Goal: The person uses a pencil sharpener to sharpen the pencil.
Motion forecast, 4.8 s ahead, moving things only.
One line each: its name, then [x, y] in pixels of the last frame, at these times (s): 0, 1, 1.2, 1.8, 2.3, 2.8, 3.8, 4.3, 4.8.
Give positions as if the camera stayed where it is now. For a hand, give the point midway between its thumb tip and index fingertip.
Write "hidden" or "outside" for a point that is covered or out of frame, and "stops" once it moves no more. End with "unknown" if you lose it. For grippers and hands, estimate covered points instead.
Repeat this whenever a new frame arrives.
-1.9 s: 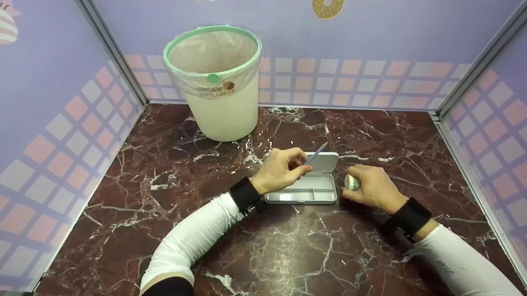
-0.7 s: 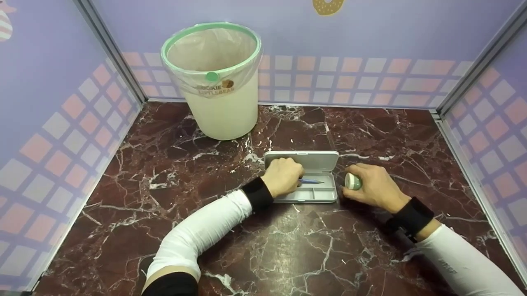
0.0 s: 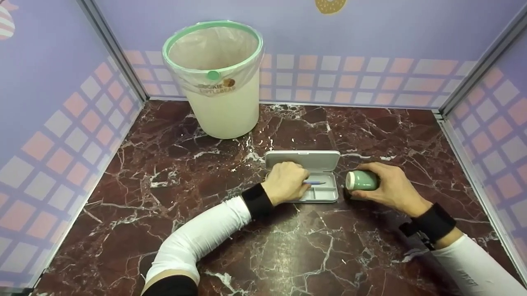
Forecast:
green pencil sharpener: [361, 180] [361, 182] [362, 180] [363, 167] [360, 164] [360, 163] [356, 161] [358, 165] [356, 167]
translucent gray shavings tray: [348, 193] [346, 196] [346, 192] [345, 179] [340, 175] [336, 171] [331, 167] [331, 170] [328, 172]
left hand: [301, 180] [318, 182] [323, 180] [337, 178] [344, 172] [345, 169] [343, 167] [342, 172] [341, 174]
right hand: [353, 177] [351, 182] [350, 179] [352, 166] [349, 162] [345, 161] [342, 160] [343, 164] [343, 166]

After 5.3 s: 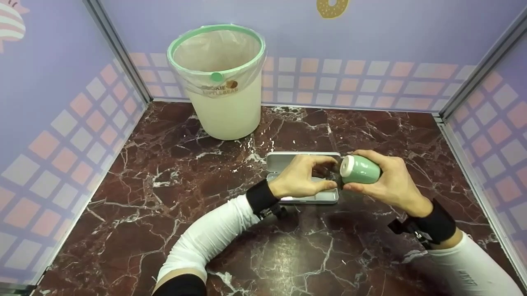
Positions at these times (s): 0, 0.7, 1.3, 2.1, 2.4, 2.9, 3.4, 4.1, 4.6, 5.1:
translucent gray shavings tray: [329, 173] [323, 166] [296, 145] [258, 104] [239, 81] [210, 47] [207, 50] [207, 53] [209, 55] [212, 57]
left hand: [334, 174] [315, 162] [291, 141] [252, 102] [234, 81] [206, 46] [203, 48] [209, 52] [210, 49] [209, 43]

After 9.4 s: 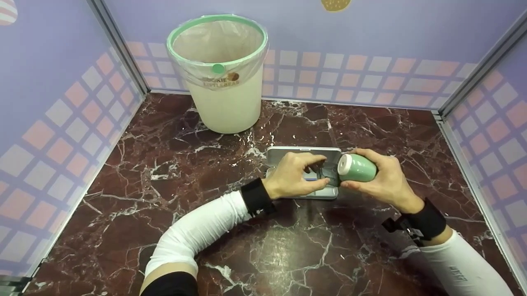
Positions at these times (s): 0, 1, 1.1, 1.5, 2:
green pencil sharpener: [357, 168] [361, 175] [363, 174] [368, 168] [368, 174]
translucent gray shavings tray: [329, 172] [338, 178] [340, 178] [348, 173] hidden
left hand: [323, 167] [345, 179] [346, 179] [354, 173] [354, 174]
right hand: [345, 166] [348, 173] [350, 172] [356, 167] [357, 171]

